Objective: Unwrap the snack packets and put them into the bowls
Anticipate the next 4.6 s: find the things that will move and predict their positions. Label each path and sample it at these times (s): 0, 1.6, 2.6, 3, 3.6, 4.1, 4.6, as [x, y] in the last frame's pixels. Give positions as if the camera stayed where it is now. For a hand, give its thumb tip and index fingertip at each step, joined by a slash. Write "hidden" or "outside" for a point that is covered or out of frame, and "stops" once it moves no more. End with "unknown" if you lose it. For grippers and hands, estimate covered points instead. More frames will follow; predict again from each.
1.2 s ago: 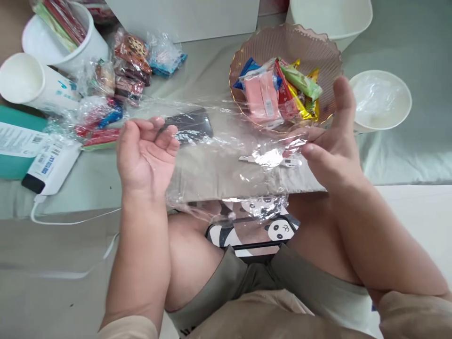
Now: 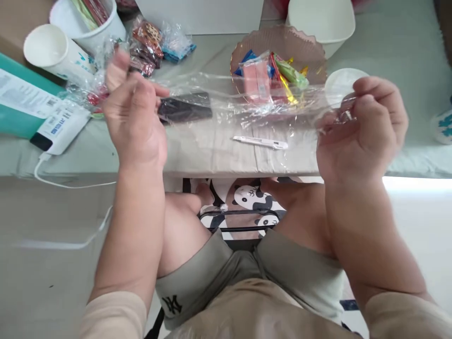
clear plastic wrap sheet: [244, 118] [311, 273] [301, 226] [296, 219] [283, 235] [239, 318] [254, 237]
left hand: [152, 73]/[153, 102] [248, 235]/[243, 213] [253, 198]/[241, 192] [258, 214]/[248, 183] [251, 264]/[266, 220] [225, 338]/[262, 313] [183, 231]/[214, 208]
right hand: [346, 108]/[353, 92] [423, 282]/[420, 266] [366, 225]/[374, 230] [354, 239]/[369, 240] [318, 230]/[306, 196] [270, 258]/[253, 227] [257, 240]/[263, 252]

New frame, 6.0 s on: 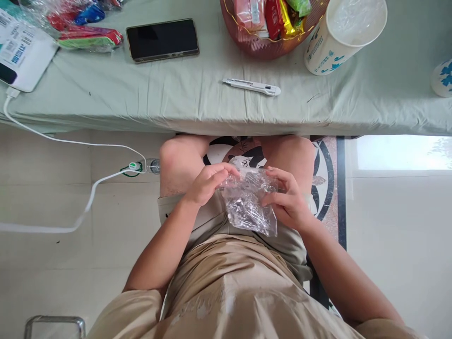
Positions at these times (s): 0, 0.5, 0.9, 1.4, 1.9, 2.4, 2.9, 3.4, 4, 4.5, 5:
clear plastic wrap sheet: [250, 198] [245, 196] [252, 183] [254, 191] [251, 199] [249, 196] [253, 188] [279, 158] [345, 23] hidden hidden
left hand: [232, 173]/[237, 177] [239, 195]/[232, 168] [240, 184]/[239, 179] [242, 189]/[243, 185] [236, 189]/[234, 187] [230, 185]/[240, 170] [248, 192]/[256, 178] [258, 153]/[259, 140] [226, 58]/[227, 75] outside/[180, 39] outside/[97, 16]
right hand: [269, 200]/[257, 207] [259, 197]/[265, 168] [269, 186]/[277, 168] [262, 188]/[259, 188] [266, 199]/[261, 201] [251, 209]/[257, 212] [259, 194]/[257, 197] [286, 152]/[291, 149] [343, 12]/[357, 21] [318, 32]/[326, 38] unknown

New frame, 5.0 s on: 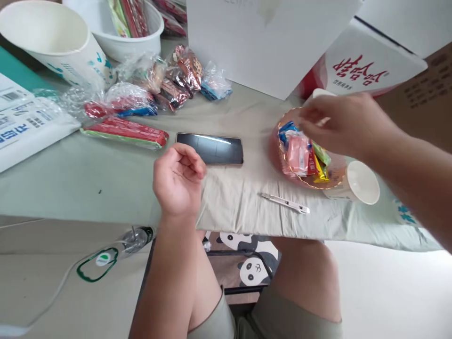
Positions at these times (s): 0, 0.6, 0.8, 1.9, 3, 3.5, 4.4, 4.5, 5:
clear plastic wrap sheet: [215, 79] [222, 89] [238, 87] [268, 186] [269, 180] [266, 179] [282, 197] [283, 200] [269, 186]
blue snack packets: [216, 90] [218, 97] [233, 99] [269, 178] [266, 175] [264, 174] [280, 187] [282, 190] [272, 174]
white utility knife: [285, 202] [285, 202] [285, 202] [298, 211] [283, 198] [272, 205] [301, 195] [302, 196] [315, 203]
left hand: [172, 140]/[193, 160] [192, 147]/[206, 165] [218, 154]/[223, 160] [271, 184]/[256, 165] [267, 176]/[259, 180] [263, 173]/[255, 177] [277, 191]/[274, 185] [279, 195]/[278, 188] [266, 187]/[264, 165]

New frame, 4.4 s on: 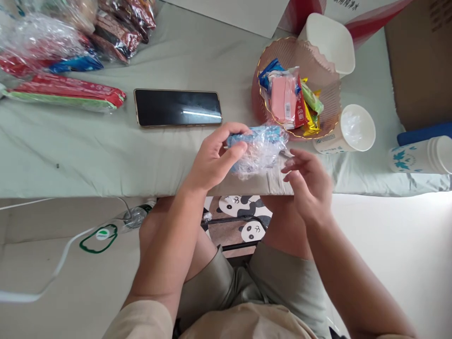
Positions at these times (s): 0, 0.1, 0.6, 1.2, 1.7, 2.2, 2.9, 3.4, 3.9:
clear plastic wrap sheet: [260, 153] [262, 156] [244, 140] [267, 196] [295, 205] [334, 99] [315, 55] [296, 59] [331, 67]
blue snack packets: [256, 140] [259, 145] [246, 126] [272, 187] [299, 194] [292, 123] [274, 99] [276, 123] [309, 125]
white utility knife: [287, 154] [288, 155] [299, 159] stops
left hand: [248, 142]/[250, 139] [250, 147]/[254, 142] [237, 140]/[236, 116] [250, 207]/[281, 173] [284, 209]/[326, 185] [266, 151]/[279, 106] [271, 130]/[266, 83] [309, 139]/[272, 117] [338, 62]/[318, 97]
right hand: [282, 170]/[286, 153] [275, 171]/[284, 152] [221, 223]/[219, 223] [284, 186]/[285, 167] [309, 199]/[309, 190] [381, 81]/[392, 82] unknown

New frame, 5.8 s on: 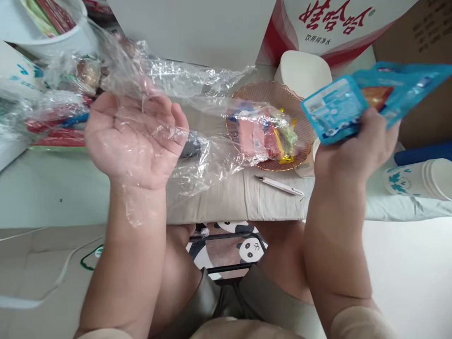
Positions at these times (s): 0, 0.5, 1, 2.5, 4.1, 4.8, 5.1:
clear plastic wrap sheet: [177, 127] [183, 145] [200, 159] [213, 138] [220, 189] [244, 142] [248, 144]
blue snack packets: [367, 99] [289, 127] stops
left hand: [114, 84]/[149, 70] [140, 79]/[173, 77] [141, 101]/[158, 115] [172, 124]/[106, 57] [210, 133]/[197, 153] [231, 164]/[216, 96] [205, 138]/[176, 67]
right hand: [320, 95]/[312, 77] [283, 136]/[296, 97] [296, 126]/[287, 134] [291, 141]/[300, 112] [252, 187]/[257, 144] [265, 147]/[264, 151] [280, 146]/[305, 107]

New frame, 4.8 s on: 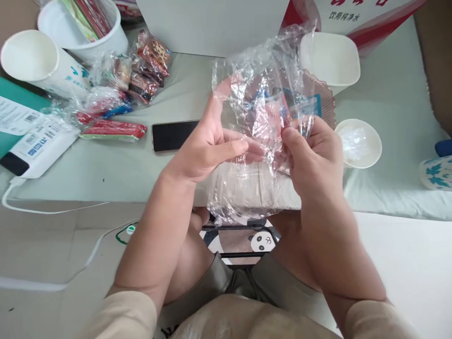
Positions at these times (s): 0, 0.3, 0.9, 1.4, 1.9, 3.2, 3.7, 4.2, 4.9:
clear plastic wrap sheet: [260, 122] [263, 125] [261, 124] [259, 123] [268, 124] [296, 140] [284, 155] [382, 135] hidden
left hand: [248, 141]/[234, 80] [222, 121]/[198, 53] [234, 130]/[243, 120] [230, 94]/[224, 109] [257, 132]/[250, 129] [268, 132]/[264, 127] [286, 163]/[292, 145] [303, 155]/[294, 150] [295, 143]/[294, 147]
right hand: [281, 126]/[279, 133] [297, 125]/[325, 84] [282, 139]/[282, 138] [289, 141]/[284, 134] [285, 132]/[281, 131] [300, 154]/[303, 159] [295, 168]/[309, 141] [371, 141]/[372, 140] [336, 147]/[329, 151]

